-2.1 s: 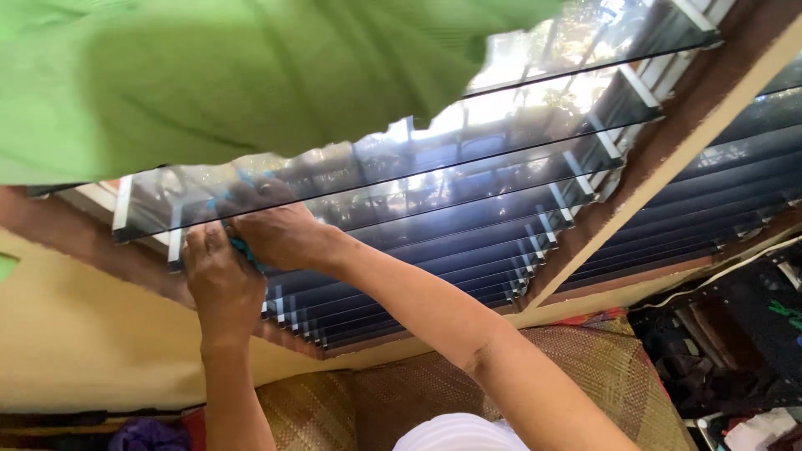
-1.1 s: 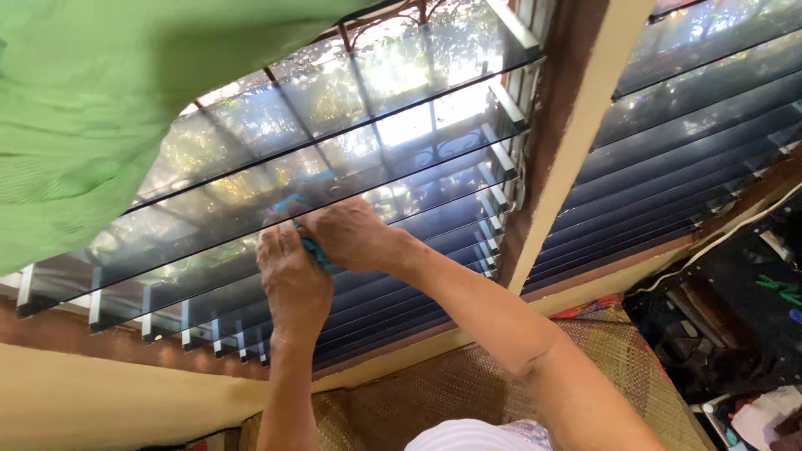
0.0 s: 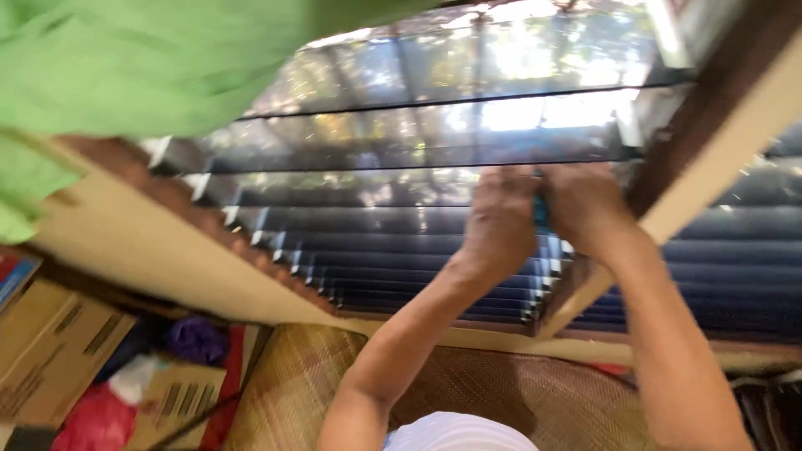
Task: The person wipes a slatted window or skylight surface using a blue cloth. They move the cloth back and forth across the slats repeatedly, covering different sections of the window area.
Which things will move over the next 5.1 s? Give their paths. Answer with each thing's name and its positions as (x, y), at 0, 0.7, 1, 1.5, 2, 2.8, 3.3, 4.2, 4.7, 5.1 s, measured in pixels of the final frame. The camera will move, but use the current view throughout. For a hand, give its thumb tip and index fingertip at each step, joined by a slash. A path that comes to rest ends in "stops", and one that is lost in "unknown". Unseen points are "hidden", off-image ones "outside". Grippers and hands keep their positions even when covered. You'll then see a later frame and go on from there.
blue cloth: (541, 200) (541, 201) (506, 197) (409, 198) (328, 200) (243, 205) (226, 195) (293, 186) (361, 186) (428, 190)
left hand: (521, 213)/(537, 181) (522, 207)/(525, 160) (486, 203)/(489, 160) (395, 206)/(393, 168) (325, 206)/(307, 168) (230, 211)/(215, 178) (220, 208)/(211, 179) (286, 207)/(278, 175) (356, 212)/(351, 172) (417, 220)/(421, 171)
right hand: (546, 184)/(541, 188) (540, 176)/(541, 169) (505, 176)/(503, 167) (406, 177)/(414, 183) (316, 182)/(336, 189) (247, 190)/(250, 193) (227, 180)/(226, 191) (274, 190)/(284, 186) (343, 183)/(352, 192) (414, 186)/(419, 190)

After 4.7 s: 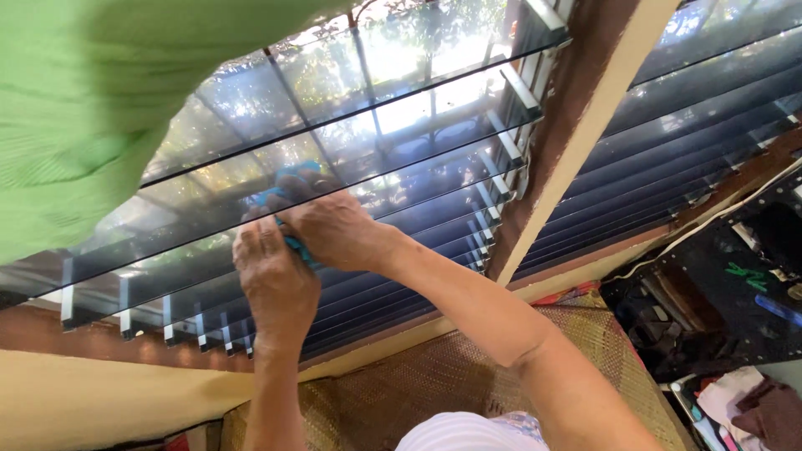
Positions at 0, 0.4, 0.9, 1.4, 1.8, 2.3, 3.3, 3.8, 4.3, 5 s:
blue cloth: (286, 223) (359, 202) (437, 180) (522, 170) (468, 138) (393, 161) (169, 247) (78, 283) (45, 301) (144, 259)
left hand: (290, 253)/(269, 211) (358, 236)/(345, 186) (428, 215)/(426, 165) (510, 204)/(512, 175) (447, 163)/(464, 97) (370, 165)/(383, 118) (144, 263)/(127, 214) (33, 300)/(20, 248) outside (125, 259)/(126, 240)
right hand: (265, 226)/(278, 232) (343, 203)/(350, 205) (429, 182)/(430, 178) (513, 205)/(511, 160) (466, 125)/(466, 96) (386, 132)/(391, 124) (146, 230)/(160, 205) (92, 253)/(88, 253) (45, 273)/(59, 280) (148, 239)/(158, 239)

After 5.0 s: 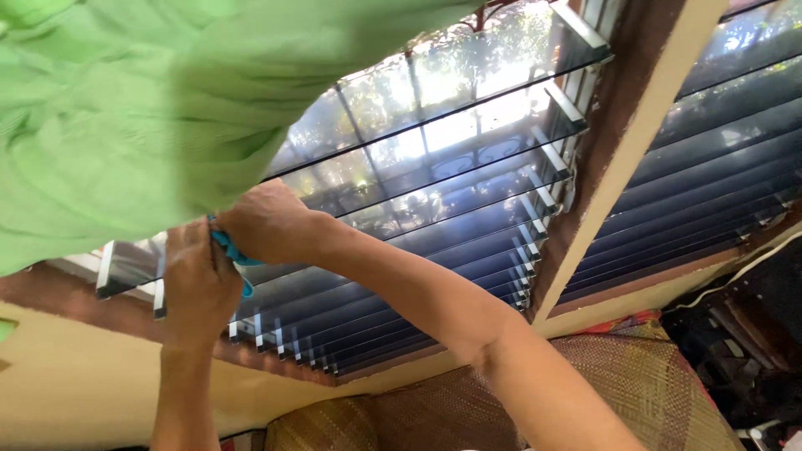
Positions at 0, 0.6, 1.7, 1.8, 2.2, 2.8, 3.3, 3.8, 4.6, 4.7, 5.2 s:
blue cloth: (228, 247) (328, 212) (514, 156) (520, 156) (528, 146) (479, 161) (376, 195) (279, 229) (160, 273) (154, 277) (150, 278)
left hand: (214, 245)/(216, 229) (316, 217)/(316, 167) (486, 172)/(504, 118) (494, 162)/(506, 115) (512, 146)/(507, 106) (463, 160)/(458, 115) (353, 207)/(355, 160) (253, 237)/(250, 198) (129, 288)/(118, 247) (132, 288)/(123, 250) (124, 278)/(116, 243)
right hand: (233, 229)/(240, 230) (322, 194)/(328, 189) (509, 131)/(501, 120) (523, 132)/(515, 125) (516, 117)/(505, 101) (464, 132)/(466, 123) (361, 167)/(368, 163) (261, 208)/(275, 196) (174, 251)/(175, 253) (159, 258)/(157, 265) (156, 259)/(159, 260)

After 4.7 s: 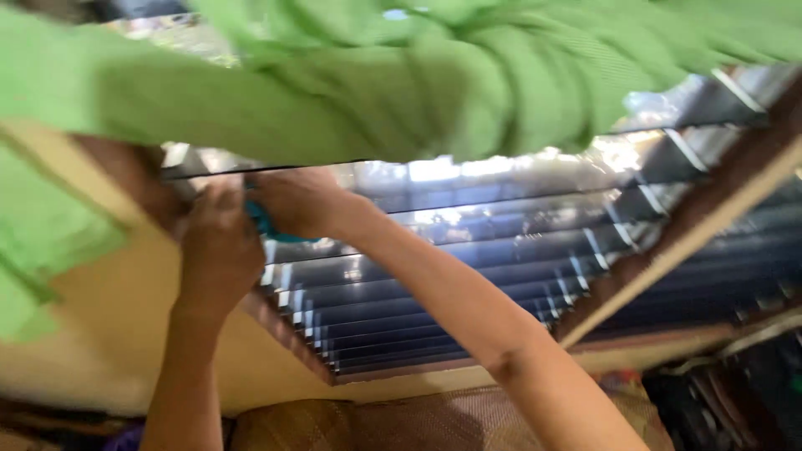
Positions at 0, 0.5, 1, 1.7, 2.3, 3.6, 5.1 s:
blue cloth: (261, 217) (269, 214) (340, 212) (470, 195) (579, 186) (625, 184) (341, 211)
left hand: (242, 221)/(247, 180) (254, 207)/(255, 170) (329, 211)/(333, 172) (470, 201)/(479, 153) (575, 194)/(596, 143) (604, 186)/(617, 137) (323, 219)/(318, 171)
right hand: (267, 200)/(259, 207) (273, 199)/(275, 200) (346, 185)/(339, 197) (454, 186)/(452, 170) (568, 169)/(562, 152) (622, 155)/(615, 133) (328, 193)/(334, 178)

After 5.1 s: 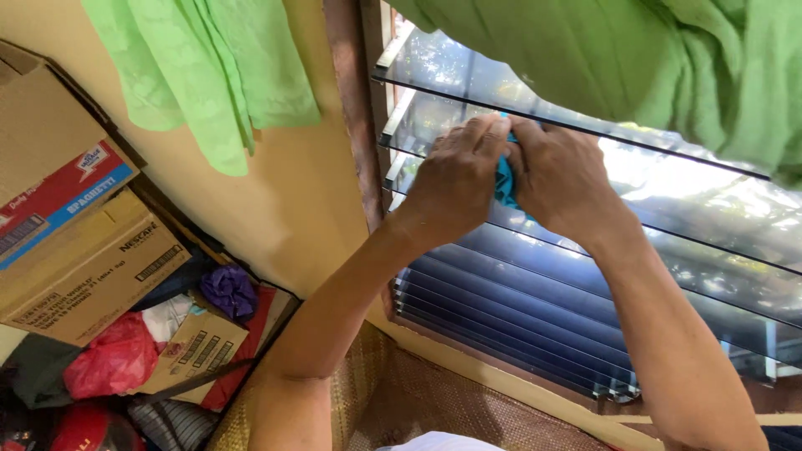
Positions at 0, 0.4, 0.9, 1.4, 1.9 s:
blue cloth: (506, 173) (436, 155) (426, 154) (450, 159) (520, 186)
left hand: (485, 174)/(508, 121) (413, 156)/(440, 100) (421, 143)/(437, 115) (449, 151)/(469, 115) (520, 183)/(545, 145)
right hand: (502, 148)/(514, 136) (483, 140)/(490, 142) (478, 129)/(483, 132) (472, 134)/(475, 138) (527, 167)/(518, 170)

